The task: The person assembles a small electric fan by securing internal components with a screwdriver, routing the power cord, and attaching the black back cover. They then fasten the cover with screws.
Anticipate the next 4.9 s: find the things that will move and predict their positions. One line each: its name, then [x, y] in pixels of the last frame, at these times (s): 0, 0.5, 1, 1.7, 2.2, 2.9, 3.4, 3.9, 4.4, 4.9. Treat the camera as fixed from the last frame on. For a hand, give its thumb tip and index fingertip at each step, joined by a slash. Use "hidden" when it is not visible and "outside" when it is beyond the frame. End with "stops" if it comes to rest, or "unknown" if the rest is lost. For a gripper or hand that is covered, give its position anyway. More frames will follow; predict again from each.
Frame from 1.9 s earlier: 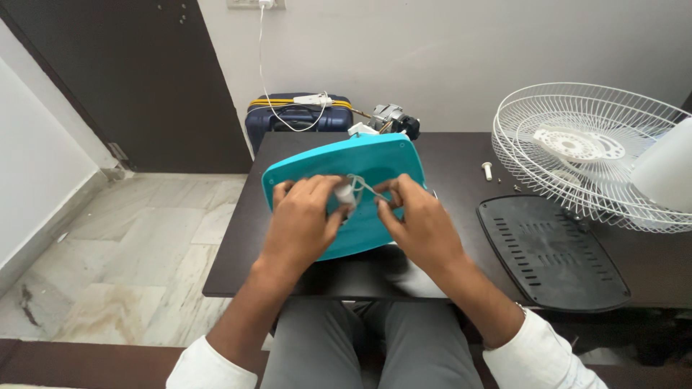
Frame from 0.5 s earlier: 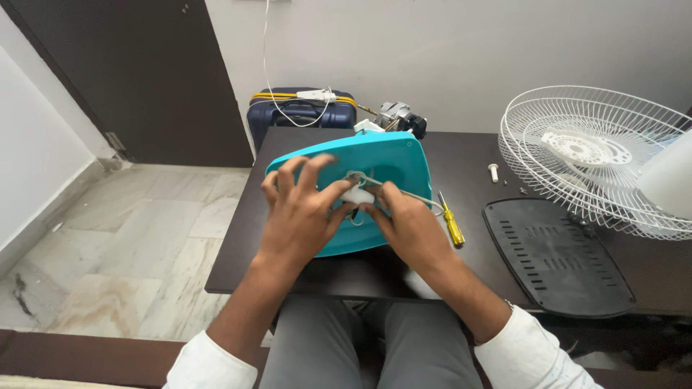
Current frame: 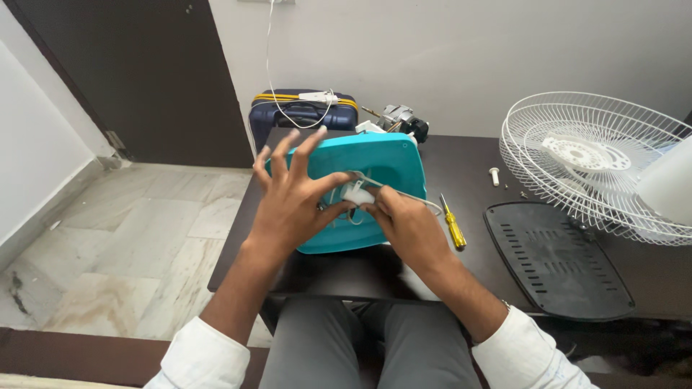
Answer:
left hand: [352, 210]/[351, 182] [351, 212]/[351, 188] [355, 211]/[354, 189] [351, 209]/[353, 184] [353, 207]/[344, 183] [359, 215]/[348, 199] [355, 216]/[343, 199] [350, 207]/[337, 193] [363, 210]/[347, 180] [363, 210]/[344, 183]
right hand: [364, 207]/[382, 204] [366, 206]/[381, 197] [391, 205]/[387, 195] [371, 208]/[373, 196] [373, 204]/[377, 195] [384, 208]/[381, 199] [380, 207]/[377, 198] [375, 209]/[379, 201] [378, 203]/[380, 194] [382, 203]/[381, 194]

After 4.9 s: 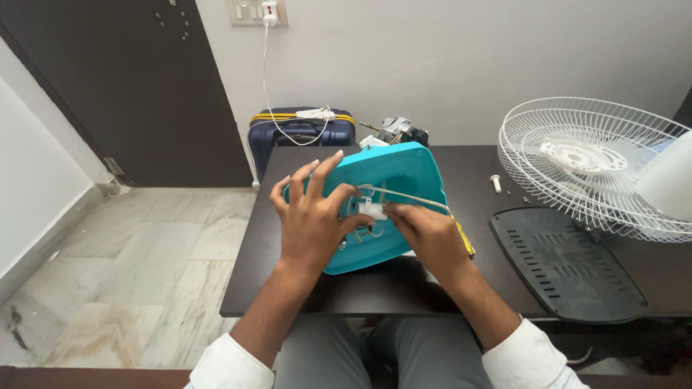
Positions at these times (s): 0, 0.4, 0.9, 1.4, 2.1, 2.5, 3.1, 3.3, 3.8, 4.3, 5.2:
left hand: [373, 225]/[352, 199] [374, 216]/[364, 193] [375, 218]/[364, 198] [374, 215]/[363, 198] [373, 218]/[362, 201] [369, 217]/[362, 202] [369, 216]/[362, 198] [369, 218]/[360, 200] [379, 220]/[367, 201] stops
right hand: [391, 217]/[390, 207] [390, 219]/[389, 205] [390, 209]/[392, 198] [377, 208]/[379, 200] [374, 208]/[376, 197] [372, 209]/[379, 201] [372, 210]/[375, 200] [372, 210]/[376, 201] [381, 211]/[381, 197] stops

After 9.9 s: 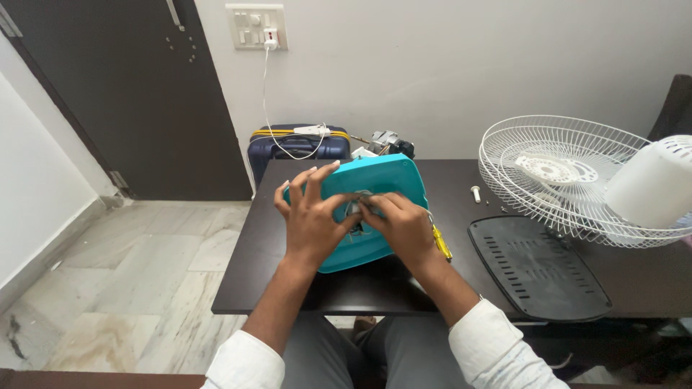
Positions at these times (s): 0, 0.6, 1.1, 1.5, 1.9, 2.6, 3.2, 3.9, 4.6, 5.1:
yellow-handled screwdriver: [438, 237] [438, 237] [438, 237] [438, 237] [435, 237] [467, 221] [385, 231] [385, 230] [386, 228] [380, 224]
right hand: [363, 208]/[369, 199] [362, 206]/[370, 200] [363, 209]/[368, 200] [406, 216]/[418, 208] [431, 267]/[444, 246] [463, 233]/[478, 228] [380, 238]/[392, 225] [371, 230]/[379, 221] [372, 234]/[379, 218] [372, 224]/[371, 211]

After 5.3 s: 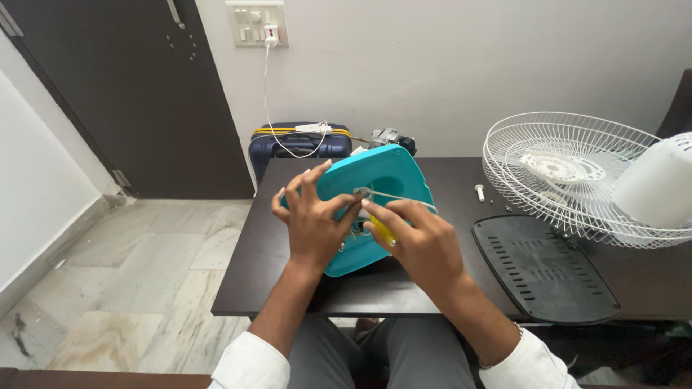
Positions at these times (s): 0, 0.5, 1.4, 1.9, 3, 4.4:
small white capacitor: [364, 209] [377, 210] [379, 210] [379, 210] [375, 212] [372, 217]
left hand: [363, 206]/[354, 205] [368, 210]/[365, 203] stops
right hand: [369, 228]/[369, 208] [375, 236]/[357, 231] [385, 238]/[380, 230] [384, 244]/[375, 234] [389, 236]/[378, 220] [366, 255]/[352, 255]

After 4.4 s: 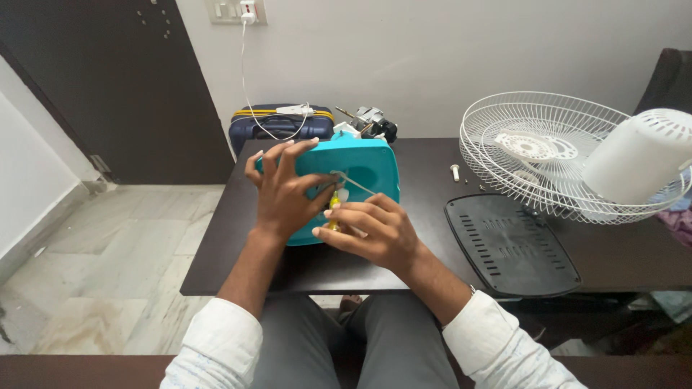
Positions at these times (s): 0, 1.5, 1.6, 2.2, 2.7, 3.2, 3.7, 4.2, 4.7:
yellow-handled screwdriver: [334, 205] [340, 208] [339, 209] [337, 209] [342, 209] [346, 214] [346, 210] stops
right hand: [330, 231]/[315, 231] [341, 230]/[323, 233] [338, 234]/[318, 232] [337, 234]/[318, 237] [339, 235]/[324, 241] [341, 235]/[338, 238] [346, 236]/[339, 229] stops

